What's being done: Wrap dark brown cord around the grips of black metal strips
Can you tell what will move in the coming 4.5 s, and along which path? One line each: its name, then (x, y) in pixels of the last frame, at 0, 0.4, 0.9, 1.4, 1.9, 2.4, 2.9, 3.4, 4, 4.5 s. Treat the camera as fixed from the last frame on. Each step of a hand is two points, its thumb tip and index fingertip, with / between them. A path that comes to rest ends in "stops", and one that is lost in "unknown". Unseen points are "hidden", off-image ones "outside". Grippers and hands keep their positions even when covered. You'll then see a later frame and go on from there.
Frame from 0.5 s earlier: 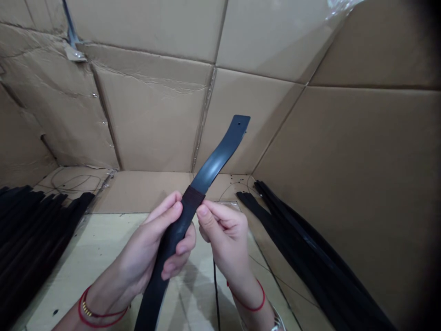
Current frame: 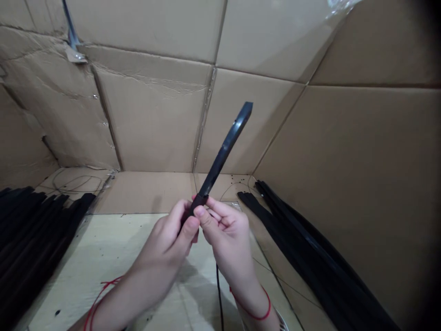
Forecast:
black metal strip: (197, 203) (190, 216) (194, 212) (196, 212) (188, 213) (197, 207) (192, 212) (191, 211) (189, 211) (190, 216)
dark brown cord: (200, 204) (198, 207) (199, 208) (201, 210) (195, 207) (201, 206) (199, 205) (197, 205) (195, 207) (195, 212)
left hand: (198, 208)/(198, 220) (185, 204)/(197, 229) (192, 207)/(195, 221) (191, 209)/(197, 240) (183, 199)/(193, 220) (210, 217)/(202, 217) (191, 204)/(194, 238) (190, 199)/(194, 229) (186, 198)/(189, 232) (188, 204)/(182, 246)
right hand: (194, 203)/(189, 209) (198, 208)/(187, 205) (200, 207)/(188, 217) (195, 211)/(187, 216) (194, 210)/(182, 204) (194, 207)/(186, 203) (198, 205)/(197, 227) (198, 208)/(192, 216) (193, 209)/(185, 227) (189, 214)/(180, 219)

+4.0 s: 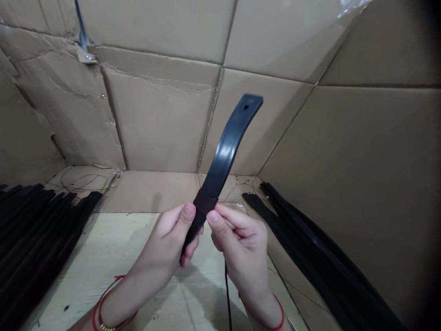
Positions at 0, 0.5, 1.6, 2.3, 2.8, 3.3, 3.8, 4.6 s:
black metal strip: (201, 211) (202, 217) (207, 207) (205, 217) (205, 216) (204, 222) (206, 210) (203, 215)
dark brown cord: (208, 208) (208, 213) (211, 206) (213, 209) (213, 209) (213, 216) (210, 208) (211, 211)
left hand: (198, 199)/(200, 233) (198, 204)/(194, 247) (206, 205)/(208, 221) (201, 207)/(210, 246) (203, 208)/(209, 235) (195, 209)/(223, 215) (213, 220)/(214, 217) (198, 208)/(205, 237)
right hand: (206, 210)/(198, 228) (202, 215)/(193, 220) (207, 209)/(196, 200) (213, 211)/(205, 214) (210, 211)/(207, 205) (211, 218)/(190, 210) (205, 209)/(197, 195) (210, 213)/(198, 208)

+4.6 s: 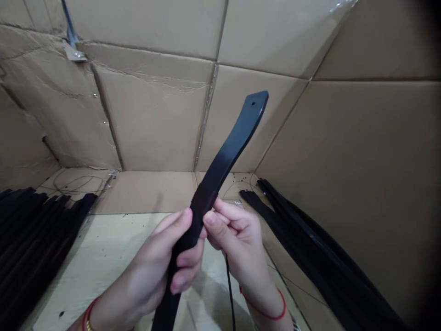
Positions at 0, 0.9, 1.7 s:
left hand: (194, 206)/(201, 235) (195, 209)/(194, 260) (201, 211)/(204, 246)
right hand: (205, 211)/(192, 206) (208, 214)/(209, 241) (204, 205)/(197, 214)

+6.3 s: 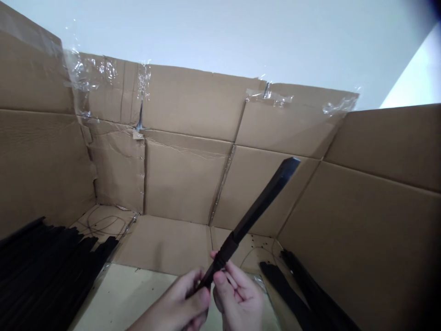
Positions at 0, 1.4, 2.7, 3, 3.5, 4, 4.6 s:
black metal strip: (218, 264) (210, 257) (215, 262) (216, 264) (213, 260) (207, 258) (208, 255)
dark brown cord: (222, 262) (212, 256) (217, 261) (220, 258) (217, 255) (210, 254) (211, 250)
left hand: (205, 277)/(207, 294) (208, 281)/(214, 287) (199, 262)/(206, 287) (212, 285)/(214, 298) (208, 276)/(205, 287) (192, 262)/(203, 294) (197, 260)/(200, 295)
right hand: (213, 268)/(205, 252) (209, 270)/(201, 258) (205, 267)/(200, 256) (211, 269)/(205, 255) (210, 266)/(202, 262) (200, 267)/(191, 264) (201, 264)/(193, 260)

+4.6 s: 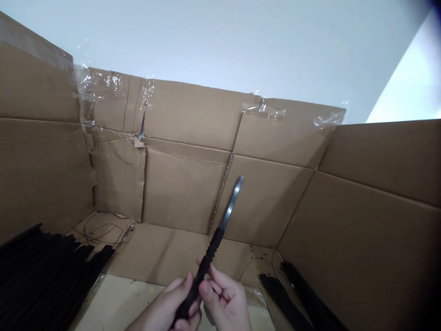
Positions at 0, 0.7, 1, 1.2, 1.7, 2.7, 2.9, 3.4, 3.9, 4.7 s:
black metal strip: (205, 264) (203, 264) (204, 267) (203, 263) (208, 266) (195, 265) (197, 258) (187, 257) (197, 269) (192, 276)
dark brown cord: (209, 258) (206, 260) (207, 262) (206, 260) (212, 261) (199, 261) (201, 260) (192, 268) (203, 264) (194, 271)
left hand: (195, 269)/(198, 306) (193, 264)/(202, 297) (195, 272)/(205, 295) (195, 268)/(200, 294) (194, 268)/(199, 296) (190, 260)/(192, 284) (192, 260)/(187, 274) (190, 261)/(180, 266) (191, 262)/(196, 290) (190, 269)/(190, 299)
right hand: (198, 273)/(191, 269) (195, 274)/(187, 263) (196, 275)/(185, 272) (197, 275)/(187, 268) (201, 271)/(198, 285) (198, 268)/(194, 281) (200, 267)/(195, 274) (193, 282)/(184, 296) (199, 271)/(194, 295) (186, 284)/(181, 292)

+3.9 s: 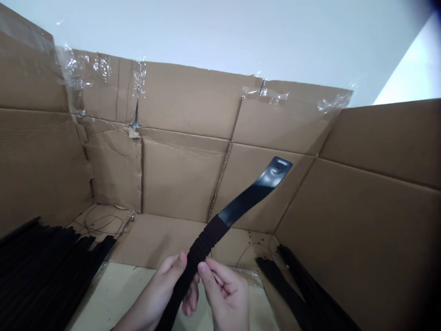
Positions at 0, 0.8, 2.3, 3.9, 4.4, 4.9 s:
black metal strip: (196, 256) (191, 262) (202, 282) (211, 275) (201, 274) (208, 254)
dark brown cord: (202, 251) (193, 258) (207, 272) (217, 269) (216, 259) (216, 251)
left hand: (190, 250)/(195, 275) (189, 256)/(190, 284) (191, 268)/(187, 328) (199, 282)/(203, 307) (196, 285)/(193, 284) (197, 258)/(196, 275)
right hand: (197, 258)/(193, 280) (185, 271)/(180, 277) (208, 276)/(205, 300) (207, 277)/(196, 268) unknown

